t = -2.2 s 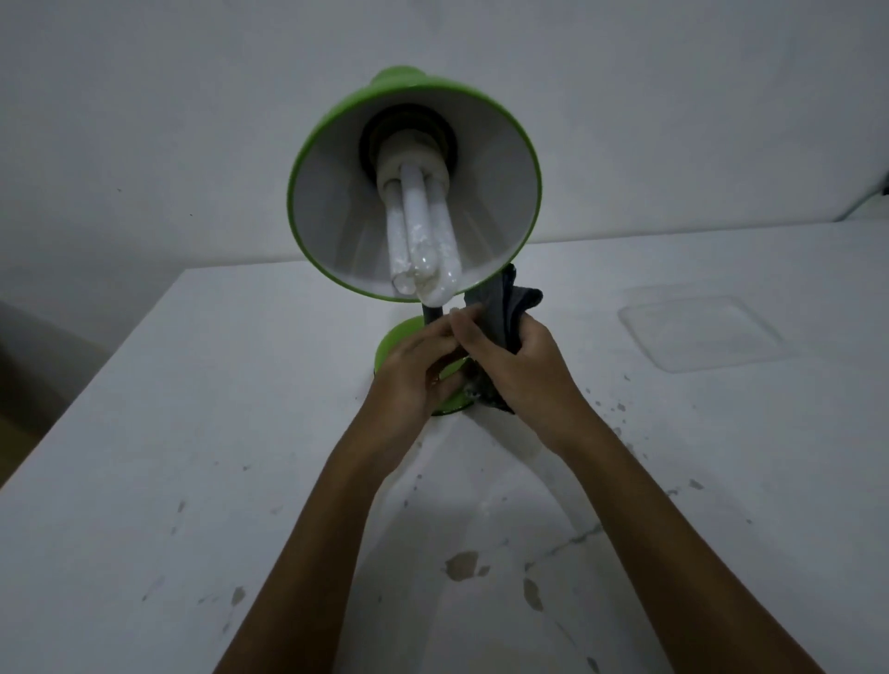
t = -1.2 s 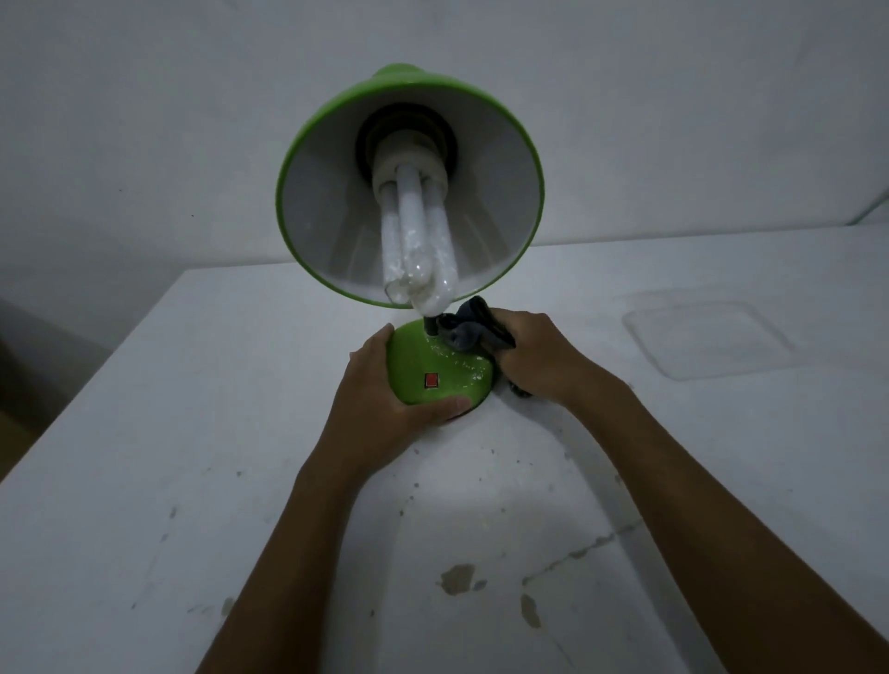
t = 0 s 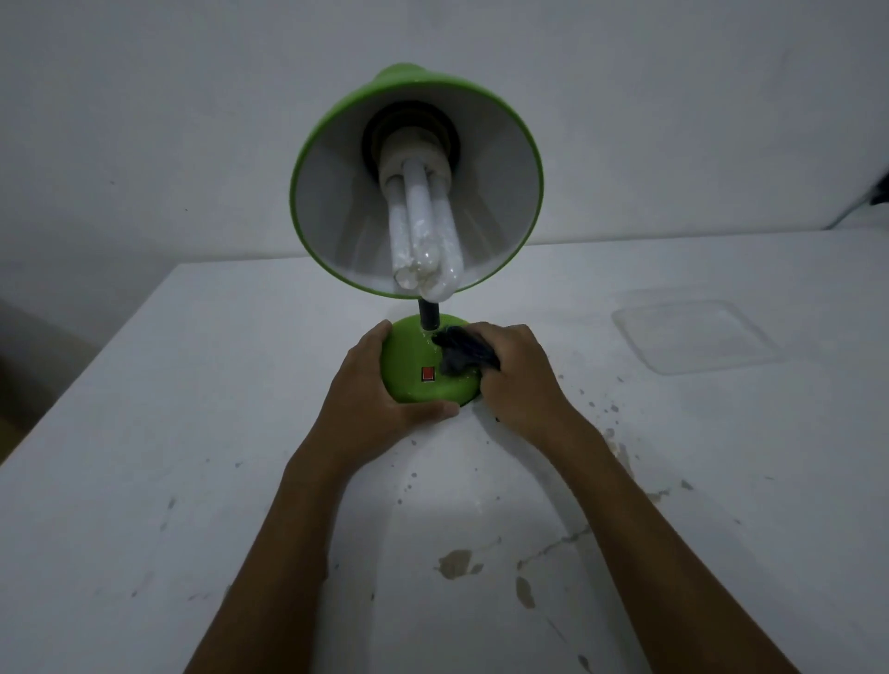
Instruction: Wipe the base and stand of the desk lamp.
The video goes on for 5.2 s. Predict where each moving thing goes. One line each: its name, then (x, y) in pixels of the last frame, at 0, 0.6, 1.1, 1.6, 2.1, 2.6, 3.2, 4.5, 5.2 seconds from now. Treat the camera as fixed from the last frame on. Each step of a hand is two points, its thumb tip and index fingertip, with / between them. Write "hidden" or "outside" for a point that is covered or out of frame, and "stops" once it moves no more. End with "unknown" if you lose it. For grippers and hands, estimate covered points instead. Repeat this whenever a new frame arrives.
dark grey rag: (467, 350) (489, 332) (464, 378) (454, 349) (457, 366) (470, 316) (457, 380) (362, 366) (388, 330)
green desk lamp: (421, 239) (426, 239) (429, 240) (440, 241) (434, 240) (436, 239) (433, 241) (444, 242) (455, 237)
left hand: (458, 410)/(389, 318) (441, 409)/(388, 322) (441, 407)/(387, 321) (441, 407)/(387, 322) (442, 406)/(388, 321) (440, 408)/(386, 322) (441, 408)/(387, 326) (363, 312)/(367, 316) (413, 334)/(405, 322)
right hand: (492, 371)/(452, 334) (499, 346)/(467, 329) (494, 394)/(442, 361) (483, 355)/(437, 333) (493, 386)/(445, 346) (490, 329)/(450, 306) (492, 404)/(448, 354) (465, 347)/(471, 323) (462, 347)/(462, 321)

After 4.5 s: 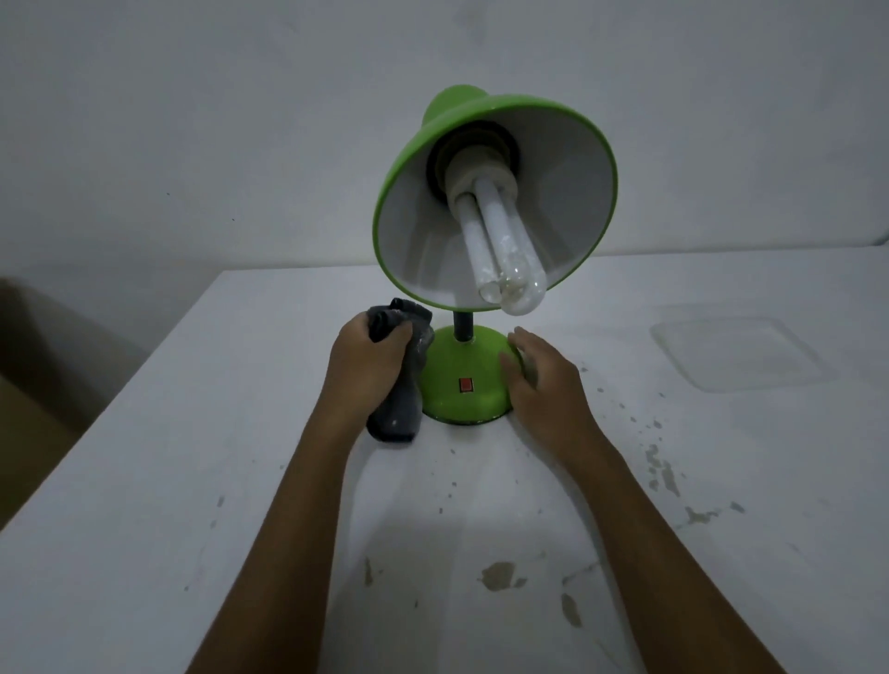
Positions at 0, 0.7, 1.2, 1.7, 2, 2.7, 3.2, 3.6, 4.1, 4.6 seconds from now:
dark grey rag: (403, 375) (428, 340) (433, 329) (451, 344) (441, 334) (435, 328) (437, 343) (432, 364) (412, 398) (422, 395)
left hand: (405, 322)/(408, 326) (453, 345)/(445, 333) (450, 331)/(434, 343) (474, 348)/(455, 344) (462, 341)/(445, 334) (444, 330)/(428, 347) (449, 333)/(430, 348) (451, 369)/(432, 370) (436, 396)/(428, 383) (430, 397)/(432, 380)

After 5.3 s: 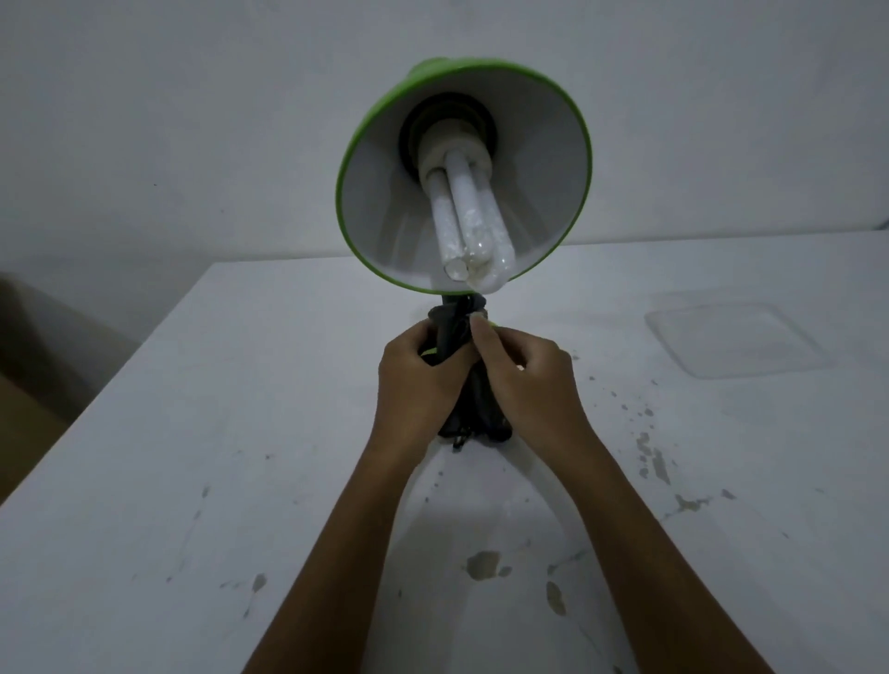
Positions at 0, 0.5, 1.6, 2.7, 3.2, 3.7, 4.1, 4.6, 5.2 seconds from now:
dark grey rag: (467, 372) (520, 343) (500, 321) (489, 317) (460, 322) (494, 312) (484, 321) (484, 295) (483, 315)
green desk lamp: (464, 233) (464, 233) (463, 229) (474, 233) (477, 231) (485, 231) (488, 233) (521, 213) (524, 215)
left hand: (478, 332)/(477, 331) (438, 340)/(437, 303) (500, 387)/(419, 314) (499, 390)/(438, 318) (492, 386)/(466, 343) (485, 401)/(421, 318) (485, 404)/(411, 313) (475, 390)/(408, 314) (474, 392)/(405, 319)
right hand: (476, 317)/(463, 344) (505, 321)/(519, 346) (481, 327)/(495, 334) (475, 314)/(500, 334) (447, 324)/(477, 346) (474, 310)/(504, 338) (469, 330)/(497, 334) (474, 307)/(496, 314) (466, 325)/(494, 326)

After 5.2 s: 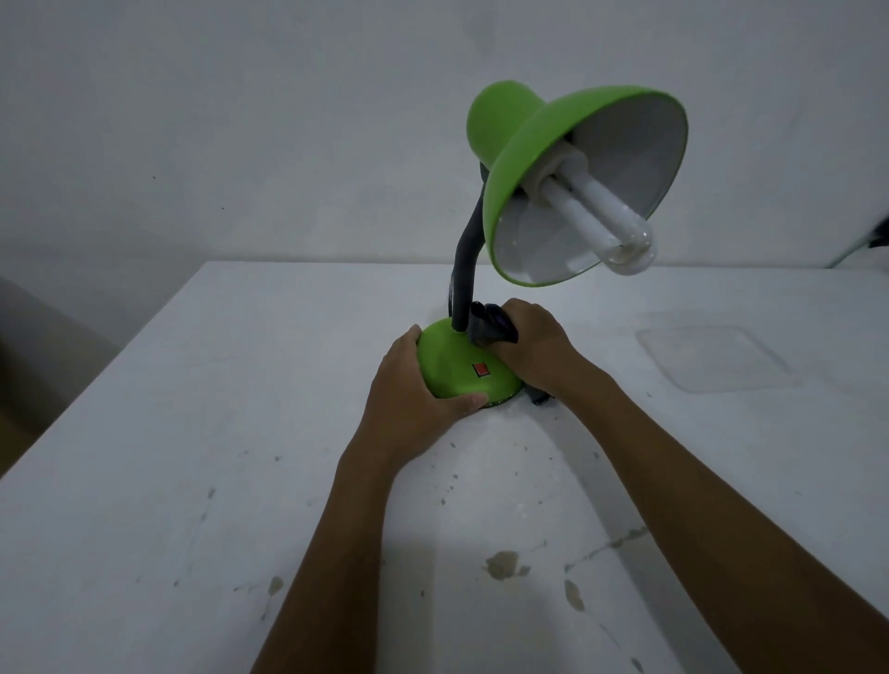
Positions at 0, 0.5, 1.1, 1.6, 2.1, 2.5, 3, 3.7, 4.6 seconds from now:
dark grey rag: (493, 325) (513, 351) (511, 361) (527, 354) (517, 346) (510, 354) (490, 348) (517, 366) (521, 350)
left hand: (488, 398)/(418, 325) (487, 399)/(419, 324) (489, 401)/(419, 328) (487, 399)/(416, 325) (487, 398)/(419, 324) (487, 398)/(421, 326) (487, 399)/(420, 326) (490, 399)/(423, 326) (481, 377)/(444, 327)
right hand: (476, 334)/(504, 336) (500, 366)/(524, 363) (487, 374)/(527, 378) (500, 366)/(540, 371) (499, 362)/(530, 358) (489, 370)/(515, 364) (510, 346)/(493, 338) (535, 370)/(504, 353) (522, 357)/(510, 345)

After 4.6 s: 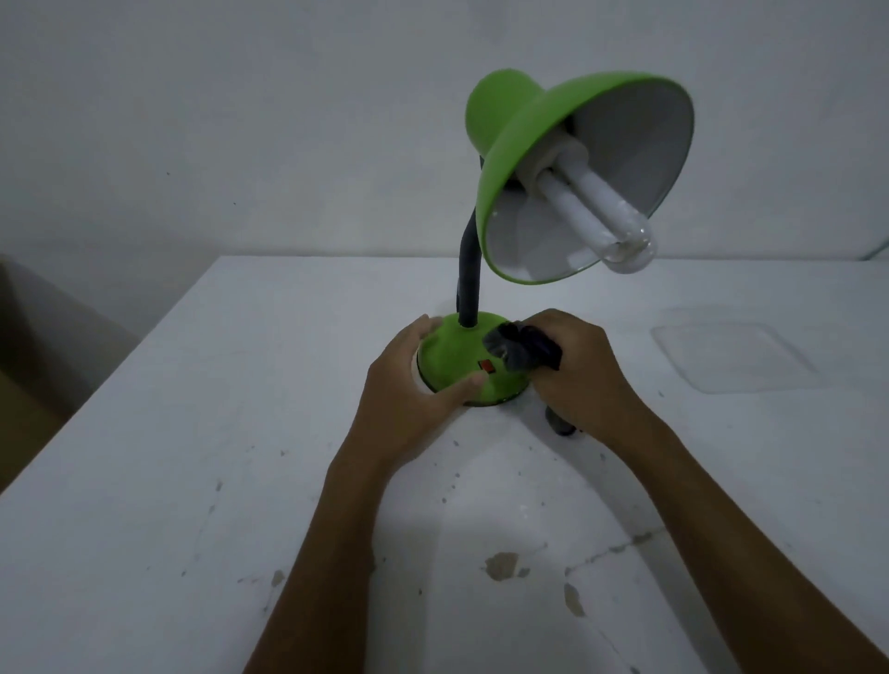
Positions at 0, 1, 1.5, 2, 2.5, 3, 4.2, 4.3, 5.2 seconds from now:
dark grey rag: (525, 349) (454, 342) (410, 324) (440, 398) (405, 368) (480, 418) (537, 402) (531, 407) (479, 436)
green desk lamp: (545, 228) (534, 233) (465, 244) (453, 243) (447, 242) (451, 242) (410, 243) (414, 237) (409, 235)
left hand: (483, 376)/(448, 325) (433, 364)/(451, 341) (404, 335)/(402, 337) (444, 394)/(434, 392) (403, 383)/(397, 367) (457, 432)/(477, 394) (473, 435)/(496, 391) (465, 445)/(494, 397) (418, 445)/(466, 407)
right hand: (526, 356)/(515, 343) (501, 397)/(516, 345) (514, 388)/(506, 367) (548, 395)/(504, 362) (537, 374)/(508, 351) (544, 366)/(505, 356) (529, 308)/(514, 350) (517, 329)/(523, 361) (508, 354)/(501, 341)

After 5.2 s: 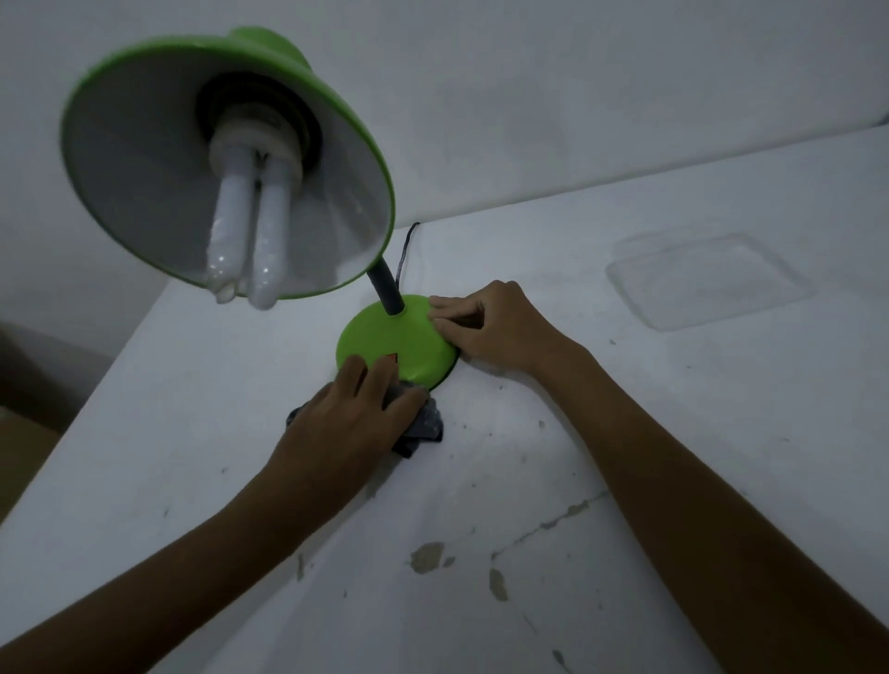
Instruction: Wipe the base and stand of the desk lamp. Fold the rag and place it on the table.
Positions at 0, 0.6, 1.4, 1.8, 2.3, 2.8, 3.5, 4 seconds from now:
dark grey rag: (414, 421) (354, 416) (314, 382) (320, 388) (310, 390) (395, 438) (530, 400) (727, 231)
green desk lamp: (278, 229) (334, 222) (360, 221) (365, 223) (366, 224) (318, 235) stops
left hand: (352, 441)/(394, 394) (322, 425)/(357, 390) (298, 387)/(322, 359) (329, 382)/(317, 403) (324, 376)/(315, 404) (356, 382)/(381, 370) (494, 324)/(489, 333) (678, 210)/(646, 225)
right hand: (437, 329)/(432, 315) (419, 344)/(423, 309) (406, 350)/(422, 308) (409, 348)/(423, 305) (409, 348)/(424, 306) (391, 371)/(392, 408) (535, 402)/(515, 404) (737, 200)/(764, 194)

